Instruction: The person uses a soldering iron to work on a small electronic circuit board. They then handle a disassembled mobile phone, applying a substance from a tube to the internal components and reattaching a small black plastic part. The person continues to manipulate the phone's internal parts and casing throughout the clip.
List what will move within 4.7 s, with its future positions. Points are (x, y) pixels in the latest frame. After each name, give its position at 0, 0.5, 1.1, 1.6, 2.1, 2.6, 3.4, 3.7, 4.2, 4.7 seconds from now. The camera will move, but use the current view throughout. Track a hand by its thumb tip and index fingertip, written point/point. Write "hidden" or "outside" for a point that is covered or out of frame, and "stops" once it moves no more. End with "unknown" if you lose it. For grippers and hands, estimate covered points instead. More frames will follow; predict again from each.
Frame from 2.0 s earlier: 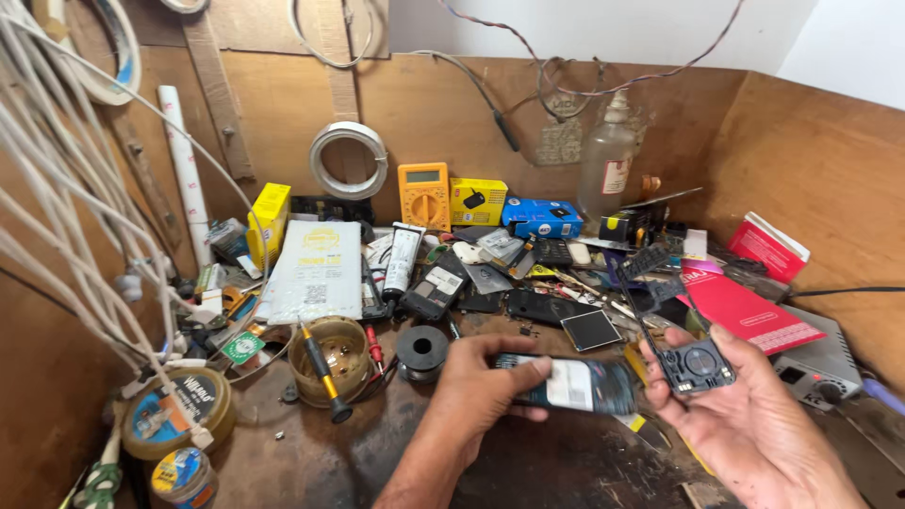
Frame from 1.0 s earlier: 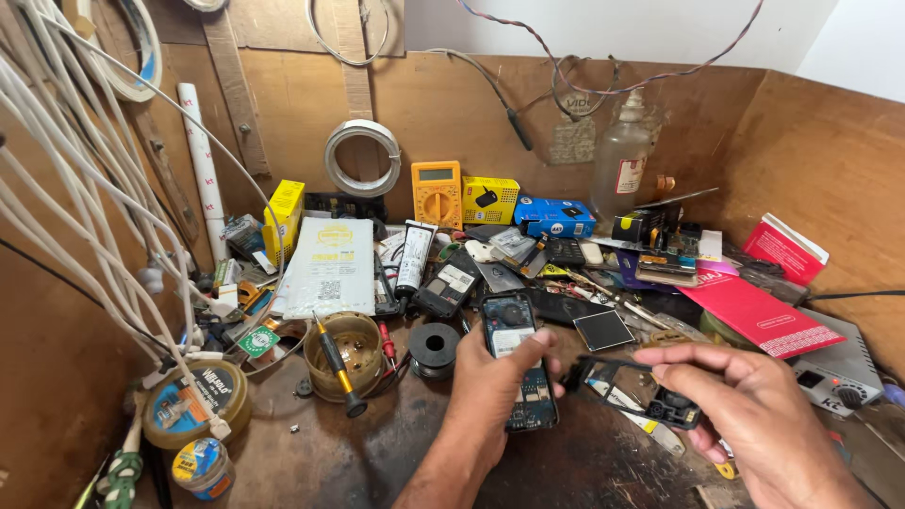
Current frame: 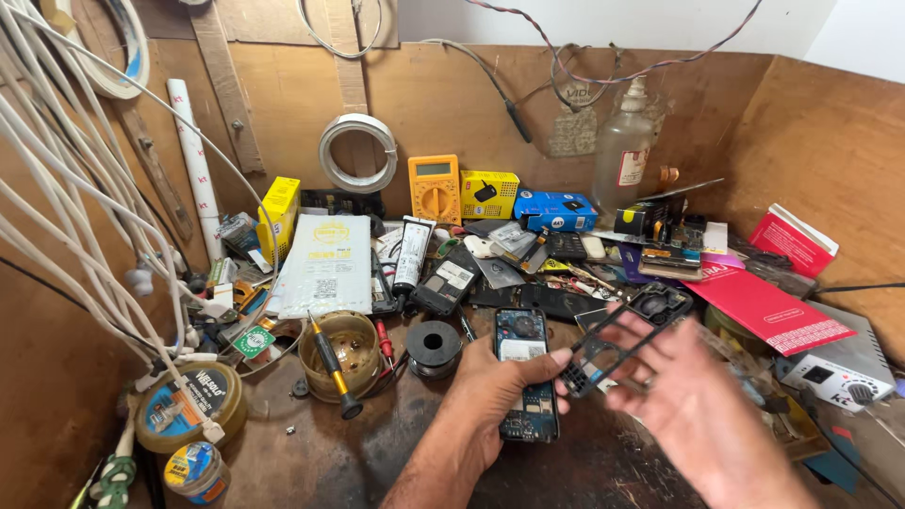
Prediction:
mobile phone body with white label: (525, 375) (527, 375) (541, 381) (543, 382) (543, 383) (544, 383) (533, 370) (526, 366) (530, 354) (530, 356)
black plastic inner phone frame: (625, 339) (642, 304) (551, 322) (557, 318) (554, 325) (555, 325) (571, 334) (557, 348) (526, 347) (524, 349)
left hand: (564, 355)/(553, 352) (489, 317)/(540, 337) (501, 326)/(532, 312) (502, 328)/(534, 311) (500, 329)/(534, 316) (499, 330)/(534, 316) (488, 328)/(516, 316) (477, 323)/(513, 313) stops
right hand: (693, 323)/(622, 325) (623, 335)/(611, 307) (532, 342)/(547, 316) (540, 340)/(551, 321) (536, 341)/(548, 317) (537, 342)/(547, 322) (562, 341)/(569, 340) (531, 360)/(572, 336) (510, 365)/(546, 335) (505, 367)/(546, 315)

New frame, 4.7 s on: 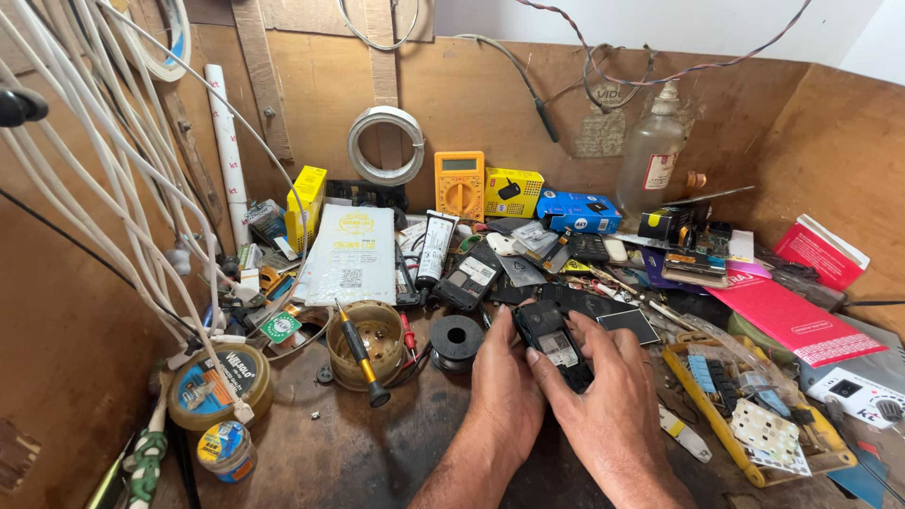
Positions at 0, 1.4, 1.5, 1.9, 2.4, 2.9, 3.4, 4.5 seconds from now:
black plastic inner phone frame: (554, 345) (578, 326) (576, 325) (556, 343) (552, 345) (553, 346) (551, 346) (561, 362)
left hand: (500, 313)/(542, 309) (508, 317)/(537, 296) (509, 318)/(537, 296) (509, 317)/(535, 296) (508, 319)/(535, 297) (508, 318)/(536, 297) (511, 316)/(535, 291) (521, 311)/(538, 293)
right hand: (535, 361)/(576, 312) (554, 347)/(576, 293) (557, 347)/(577, 292) (535, 358)/(551, 301) (537, 363)/(549, 312) (543, 362)/(552, 316) (540, 359)/(547, 311) (561, 346)/(558, 313)

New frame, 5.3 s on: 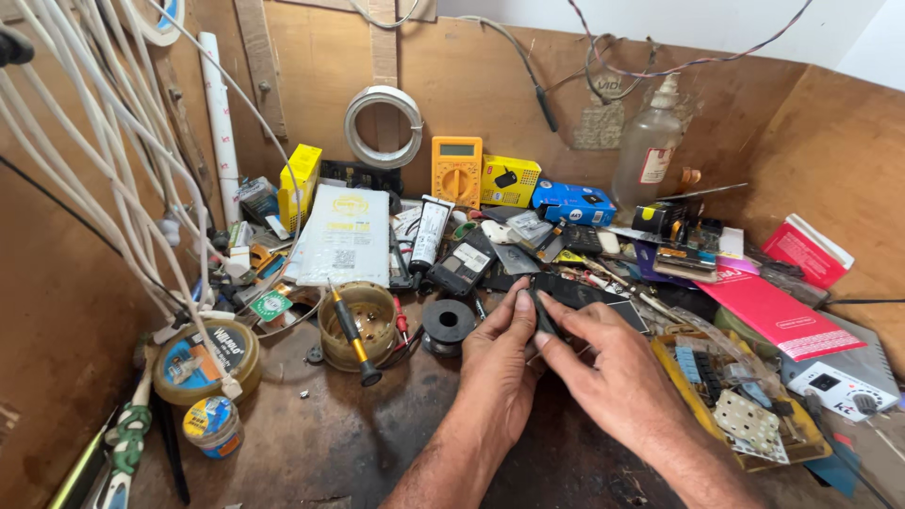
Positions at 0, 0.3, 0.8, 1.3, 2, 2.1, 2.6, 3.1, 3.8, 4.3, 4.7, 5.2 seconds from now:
mobile phone body with white label: (549, 329) (554, 332) (555, 364) (566, 373) (565, 381) (562, 380) (592, 331) (599, 338) (598, 340) (592, 334) (599, 350) (584, 325)
black plastic inner phone frame: (544, 327) (549, 331) (555, 364) (566, 373) (565, 381) (562, 380) (592, 331) (599, 338) (598, 340) (592, 334) (599, 347) (584, 325)
left hand: (521, 297)/(529, 281) (520, 299)/(531, 281) (534, 304)/(542, 299) (555, 314)/(552, 307) (548, 315)/(542, 312) (555, 319)/(548, 314) (597, 353)/(594, 350) (597, 360)/(600, 348) (579, 339)/(577, 324) (567, 333)/(568, 314) (575, 344)/(579, 328) (558, 318)/(560, 311)
right hand: (538, 341)/(542, 294) (539, 347)/(544, 297) (579, 318)/(570, 312) (567, 314)/(566, 321) (558, 322)/(559, 321) (565, 322)/(562, 324) (626, 293)/(622, 287) (621, 297)/(614, 290) (638, 314)/(629, 299) (623, 335)/(623, 302) (600, 349)/(605, 339) (627, 330)/(628, 302)

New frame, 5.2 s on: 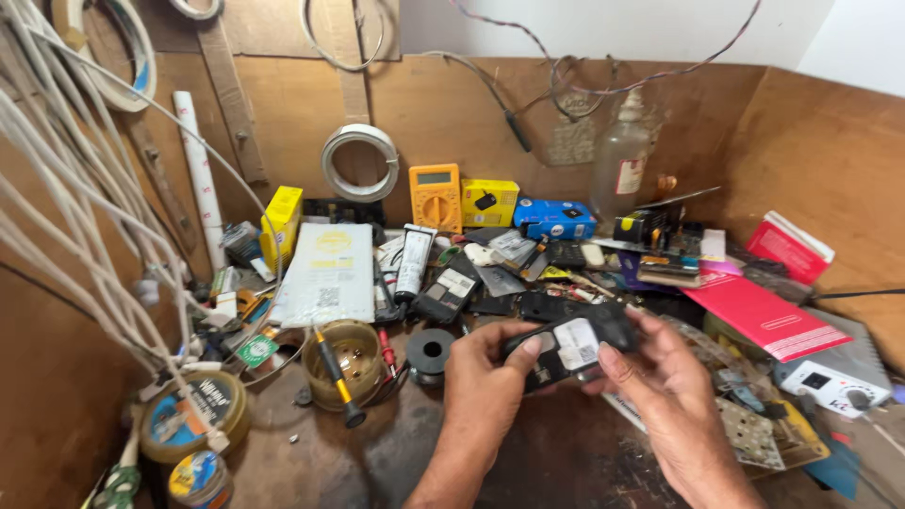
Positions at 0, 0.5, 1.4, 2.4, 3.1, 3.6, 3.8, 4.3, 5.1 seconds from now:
mobile phone body with white label: (566, 349) (578, 350) (568, 357) (546, 373) (564, 378) (585, 387) (588, 387) (577, 375) (530, 384)
black plastic inner phone frame: (566, 349) (577, 350) (567, 357) (548, 368) (563, 374) (583, 384) (585, 384) (576, 373) (536, 384)
left hand: (538, 344)/(541, 337) (564, 365)/(564, 363) (545, 335)/(551, 333) (533, 344)/(530, 344) (546, 355)/(543, 346) (544, 354)/(543, 347) (553, 361)/(546, 351) (538, 333)/(528, 317) (513, 324)/(517, 318)
right hand: (609, 352)/(609, 321) (604, 339)/(600, 314) (545, 367)/(564, 341) (531, 375)/(558, 363) (551, 368)/(570, 356) (589, 370)/(597, 360) (589, 372)/(597, 361) (608, 373)/(613, 355) (553, 327)/(547, 281)

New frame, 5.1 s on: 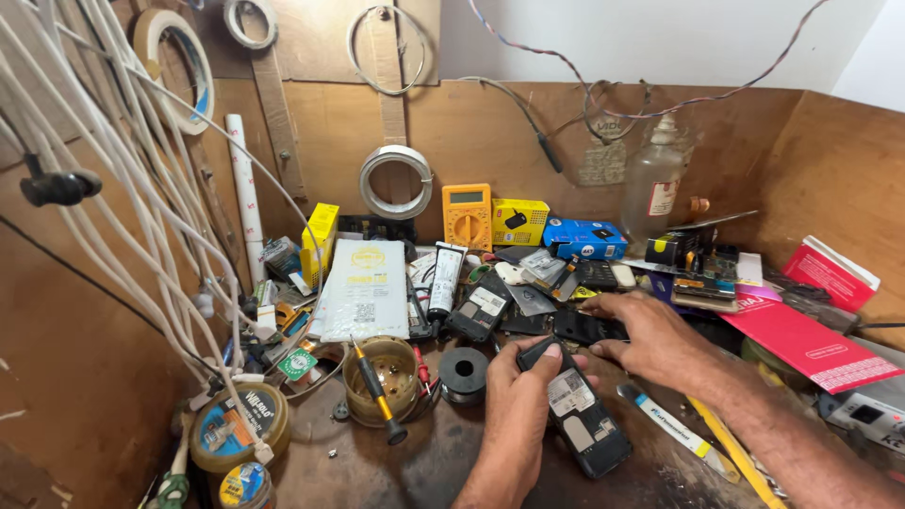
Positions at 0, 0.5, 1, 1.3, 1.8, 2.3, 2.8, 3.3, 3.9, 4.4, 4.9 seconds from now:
mobile phone body with white label: (577, 407) (574, 405) (550, 394) (558, 395) (571, 393) (569, 394) (607, 330) (628, 291) (619, 307) stops
black phone back cover: (590, 328) (607, 287) (558, 374) (560, 382) (572, 389) (569, 392) (608, 327) (628, 288) (619, 305) stops
left hand: (555, 347)/(557, 340) (528, 337)/(546, 342) (497, 328)/(541, 336) (541, 347)/(539, 336) (549, 338)/(546, 320) (548, 335)/(549, 325) (566, 330)/(532, 303) (579, 361)/(572, 338) (564, 344)/(566, 332) (616, 361)/(615, 331) (657, 377)/(641, 337)
right hand: (590, 350)/(582, 304) (600, 314)/(612, 263) (548, 397)/(565, 347) (553, 406)/(563, 362) (595, 394)/(590, 392) (581, 416)/(585, 416) (632, 348)/(622, 360) (625, 308)/(621, 300) (597, 379)/(592, 363) (699, 372)/(713, 355) (714, 373)/(735, 355)

